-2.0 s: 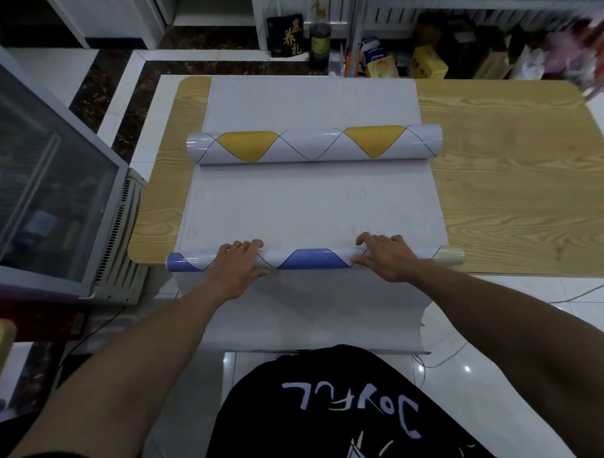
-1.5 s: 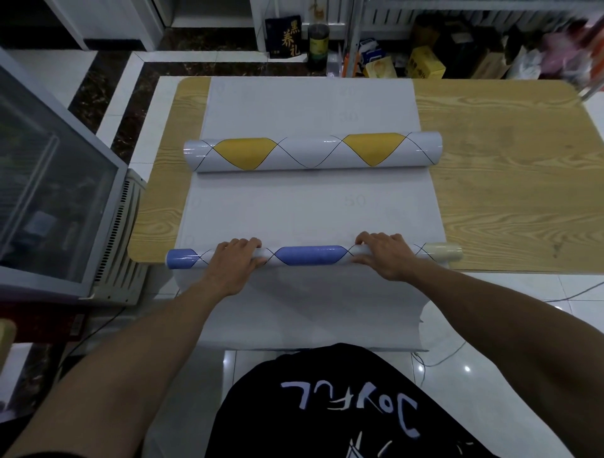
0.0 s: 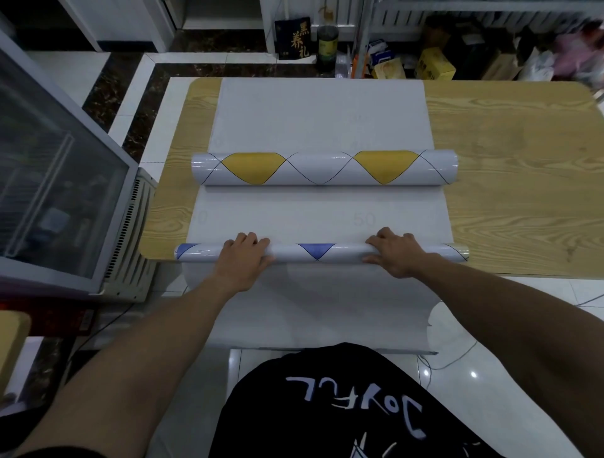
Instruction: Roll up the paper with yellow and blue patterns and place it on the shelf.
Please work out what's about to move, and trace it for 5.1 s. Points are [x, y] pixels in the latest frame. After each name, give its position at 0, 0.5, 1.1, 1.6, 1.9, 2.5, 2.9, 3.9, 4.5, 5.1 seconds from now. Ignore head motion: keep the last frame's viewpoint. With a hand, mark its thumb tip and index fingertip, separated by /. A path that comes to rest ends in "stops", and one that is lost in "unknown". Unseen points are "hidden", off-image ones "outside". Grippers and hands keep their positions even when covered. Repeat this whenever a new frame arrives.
paper with yellow and blue patterns: [323, 212] [324, 215] [322, 221] [323, 225] [322, 229] [322, 234] [322, 237] stops
right hand: [364, 256]/[370, 243] [359, 263]/[371, 247] [362, 261]/[370, 241] [363, 261]/[371, 241] [364, 257]/[372, 243] [365, 272]/[371, 244] [366, 267]/[374, 244] [376, 262]/[378, 244] [372, 272]/[376, 244] [371, 267]/[375, 244]

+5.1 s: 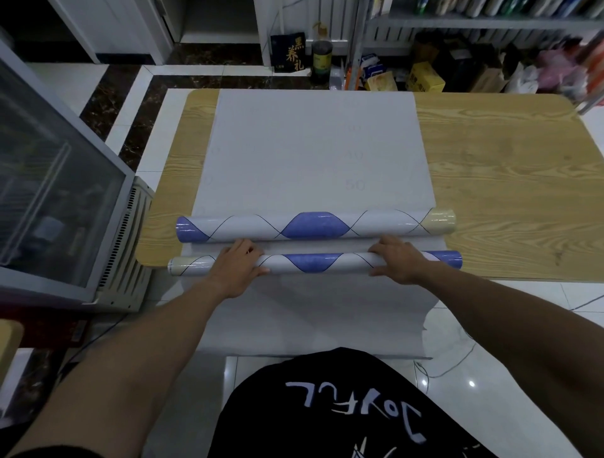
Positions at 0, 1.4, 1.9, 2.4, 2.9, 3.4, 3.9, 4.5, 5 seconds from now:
paper with yellow and blue patterns: [315, 246] [312, 249] [311, 253] [312, 254] [314, 256] [314, 258] [314, 259] [318, 259] [323, 256]
left hand: [266, 267]/[259, 256] [266, 266]/[254, 257] [266, 267]/[254, 255] [266, 268]/[255, 252] [268, 270]/[256, 257] [267, 267]/[258, 249] [266, 261]/[258, 249] [280, 267]/[273, 241] [287, 260]/[283, 241]
right hand: [367, 271]/[370, 249] [366, 268]/[371, 249] [369, 262]/[375, 249] [370, 262]/[375, 250] [373, 263]/[378, 250] [372, 264]/[376, 248] [371, 269]/[377, 249] [346, 267]/[351, 243] [345, 263]/[352, 247]

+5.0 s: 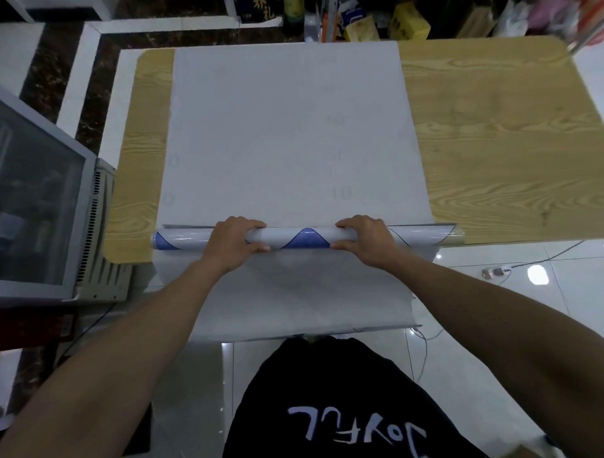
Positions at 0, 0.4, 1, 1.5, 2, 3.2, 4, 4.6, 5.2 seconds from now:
paper with yellow and blue patterns: [307, 237] [370, 209] outside outside outside outside outside outside outside
left hand: [269, 245]/[263, 224] [326, 205]/[323, 182] [546, 211]/[553, 178] outside outside outside outside outside outside
right hand: [331, 243]/[337, 225] [394, 226]/[408, 208] outside outside outside outside outside outside outside

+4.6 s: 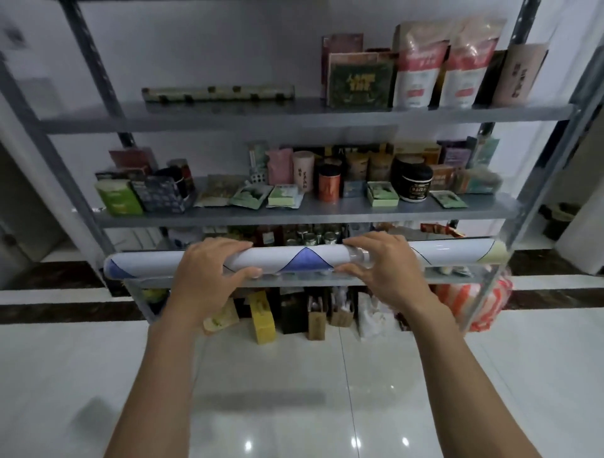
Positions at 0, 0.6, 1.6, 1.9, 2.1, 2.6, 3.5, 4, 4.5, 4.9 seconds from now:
paper with yellow and blue patterns: [306, 259] [225, 158] [208, 72] [211, 72] [212, 77] [215, 86] [213, 87] [205, 88] stops
left hand: [259, 267]/[251, 244] [195, 165]/[191, 155] [190, 79]/[187, 72] [195, 78]/[192, 70] [196, 84]/[194, 76] [201, 94]/[199, 88] [201, 91]/[200, 80] [196, 84]/[193, 73] [177, 83]/[174, 72] [159, 114]/[155, 105]
right hand: [335, 268]/[344, 241] [250, 171]/[257, 156] [227, 82]/[232, 72] [227, 81]/[233, 71] [228, 84]/[234, 75] [231, 94]/[237, 85] [226, 91]/[231, 77] [213, 84]/[223, 72] [204, 89]/[217, 79] [200, 110]/[214, 99]

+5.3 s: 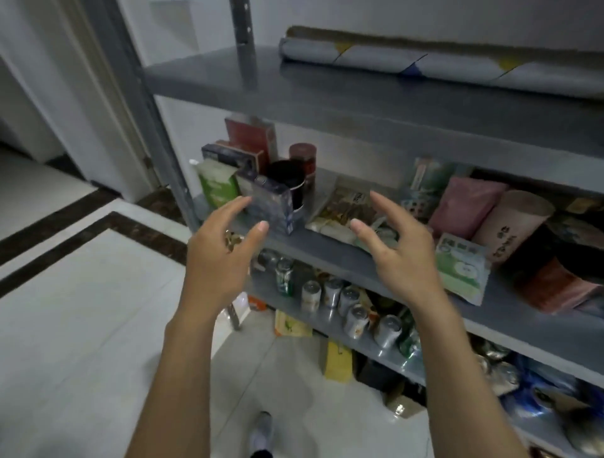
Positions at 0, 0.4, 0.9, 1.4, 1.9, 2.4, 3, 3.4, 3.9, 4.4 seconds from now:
left hand: [263, 219]/[254, 193] [113, 443]/[93, 401] unknown
right hand: [352, 219]/[368, 187] [268, 367]/[276, 312] unknown

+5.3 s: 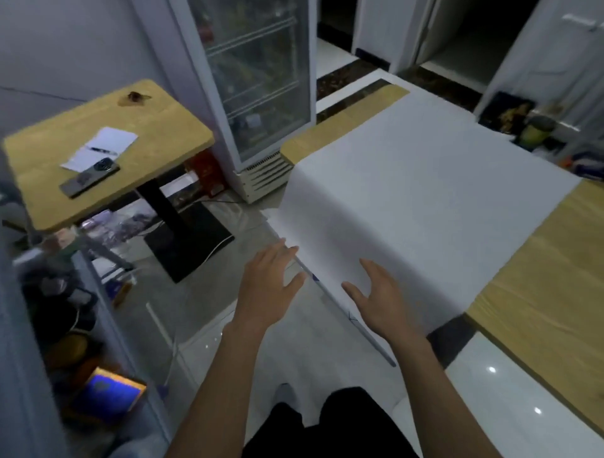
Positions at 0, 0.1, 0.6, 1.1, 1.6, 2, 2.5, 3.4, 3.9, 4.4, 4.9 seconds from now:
paper with yellow and blue patterns: [415, 198] [415, 198] [415, 198] [415, 198] [398, 212] [393, 214] [390, 199] stops
left hand: [303, 269]/[295, 244] [303, 262]/[299, 238] [324, 249]/[327, 231] [312, 265]/[324, 252] [313, 278]/[325, 269] [310, 278]/[321, 272] [300, 277]/[311, 265] [301, 260]/[313, 249] [310, 248]/[319, 245] [309, 250]/[320, 245] [308, 249]/[312, 244]
right hand: [345, 281]/[362, 258] [344, 279]/[363, 259] [349, 275]/[369, 269] [321, 281]/[340, 277] [326, 291]/[336, 289] [329, 288]/[330, 295] [326, 283]/[325, 285] [327, 264]/[325, 276] [325, 264]/[334, 269] [325, 266]/[330, 279] [333, 265]/[339, 277]

